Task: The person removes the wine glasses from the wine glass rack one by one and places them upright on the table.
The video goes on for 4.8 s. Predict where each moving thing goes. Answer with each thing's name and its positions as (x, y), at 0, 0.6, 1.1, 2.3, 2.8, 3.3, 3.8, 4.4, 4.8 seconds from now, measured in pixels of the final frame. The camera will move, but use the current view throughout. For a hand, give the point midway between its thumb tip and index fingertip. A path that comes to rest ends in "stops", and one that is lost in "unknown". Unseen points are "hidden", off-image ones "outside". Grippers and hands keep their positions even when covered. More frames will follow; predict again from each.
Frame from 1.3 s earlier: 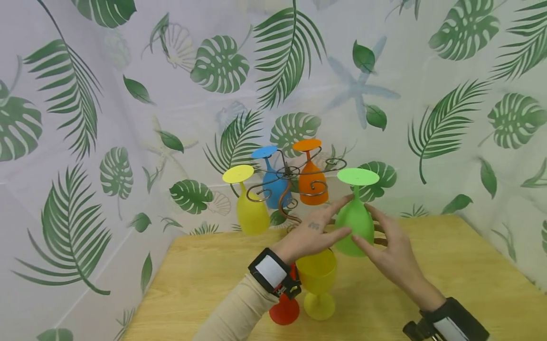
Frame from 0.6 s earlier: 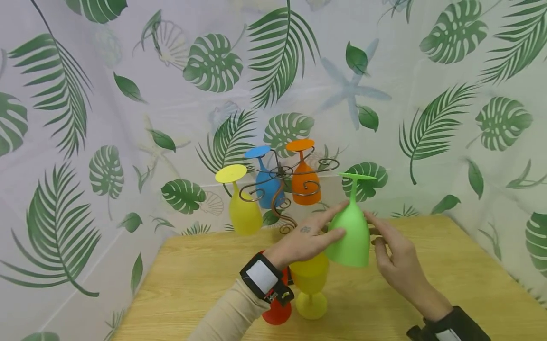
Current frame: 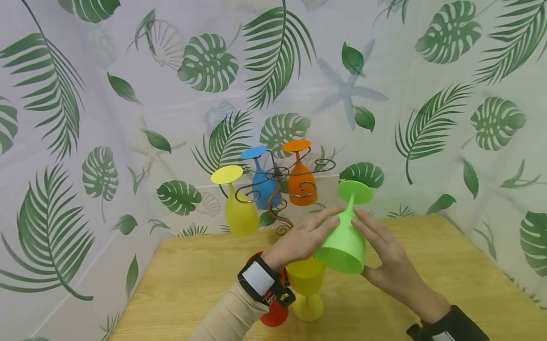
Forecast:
green plastic wine glass: (345, 236) (348, 240) (352, 245) (345, 275) (343, 276) (335, 283) stops
left hand: (345, 209) (336, 216) (338, 229) (334, 259) (332, 256) (315, 237) (279, 229) (245, 211) (242, 204)
right hand: (354, 234) (355, 237) (358, 241) (350, 261) (350, 260) (345, 239) (315, 233) (274, 216) (255, 208)

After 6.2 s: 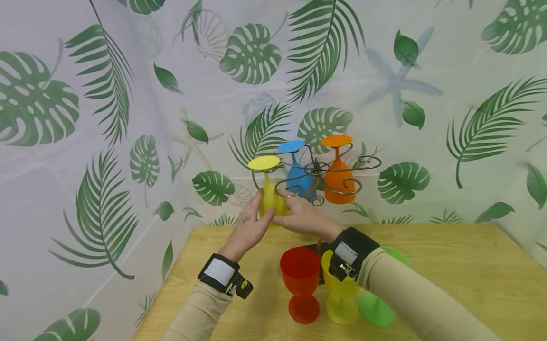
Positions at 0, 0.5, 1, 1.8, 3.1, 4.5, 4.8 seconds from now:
yellow plastic wine glass: (272, 197) (277, 197) (283, 200) (279, 206) (272, 223) (298, 259) (297, 262)
left hand: (276, 196) (280, 196) (286, 196) (283, 203) (277, 221) (298, 238) (298, 241)
right hand: (278, 202) (286, 203) (294, 204) (294, 213) (291, 230) (314, 246) (311, 255)

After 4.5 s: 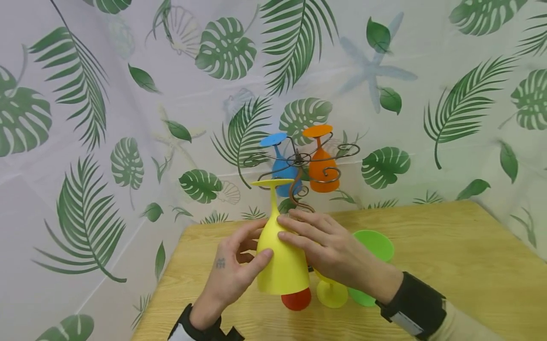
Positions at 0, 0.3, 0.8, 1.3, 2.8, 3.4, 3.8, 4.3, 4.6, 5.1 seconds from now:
yellow plastic wine glass: (279, 248) (279, 251) (277, 263) (279, 278) (296, 290) (294, 292) (292, 296) (289, 300) stops
left hand: (280, 228) (279, 231) (277, 236) (275, 235) (287, 260) (298, 279) stops
right hand: (294, 235) (292, 244) (290, 260) (296, 266) (307, 275) (305, 281) (303, 283) (300, 287) stops

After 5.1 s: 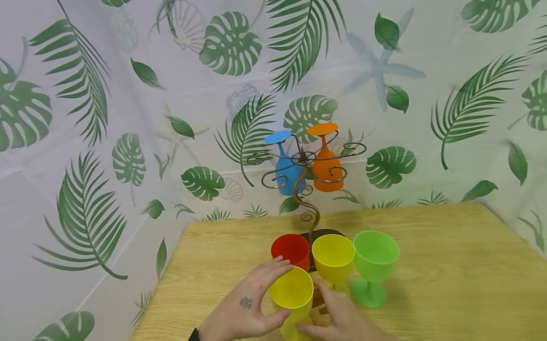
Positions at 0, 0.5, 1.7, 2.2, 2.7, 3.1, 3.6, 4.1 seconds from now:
left hand: (300, 278) (298, 265) (326, 209) (337, 196) (340, 178) (344, 167) (332, 152) (348, 161)
right hand: (307, 289) (343, 270) (358, 208) (352, 197) (346, 179) (346, 167) (339, 161) (342, 163)

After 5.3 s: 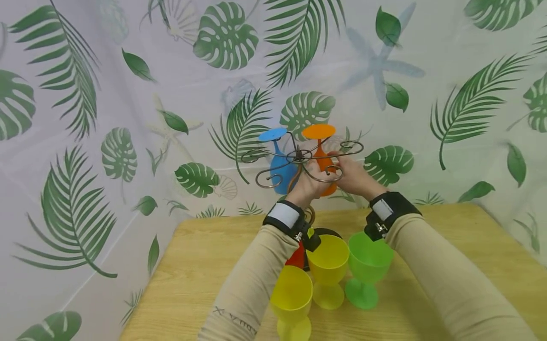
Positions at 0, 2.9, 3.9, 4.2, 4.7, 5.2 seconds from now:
orange plastic wine glass: (324, 166) (358, 168) (368, 195) (369, 201) (364, 224) (361, 233)
right hand: (331, 166) (365, 167) (377, 191) (378, 197) (373, 215) (369, 224)

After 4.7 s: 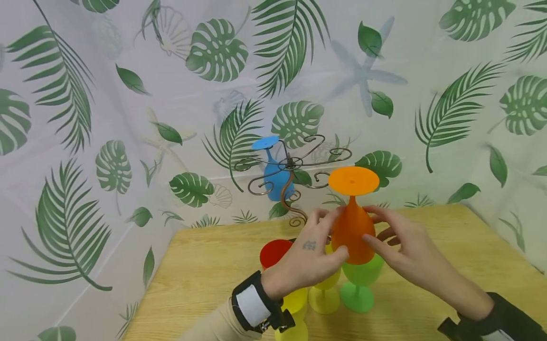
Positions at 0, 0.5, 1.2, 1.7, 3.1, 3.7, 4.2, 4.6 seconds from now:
orange plastic wine glass: (352, 225) (349, 234) (341, 256) (345, 274) (346, 282) (337, 293) (335, 295) (332, 298)
left hand: (349, 220) (353, 228) (342, 239) (343, 246) (328, 247) (333, 271) (332, 272) (329, 273)
right hand: (362, 217) (358, 226) (361, 247) (353, 270) (351, 278) (341, 283) (339, 284) (337, 285)

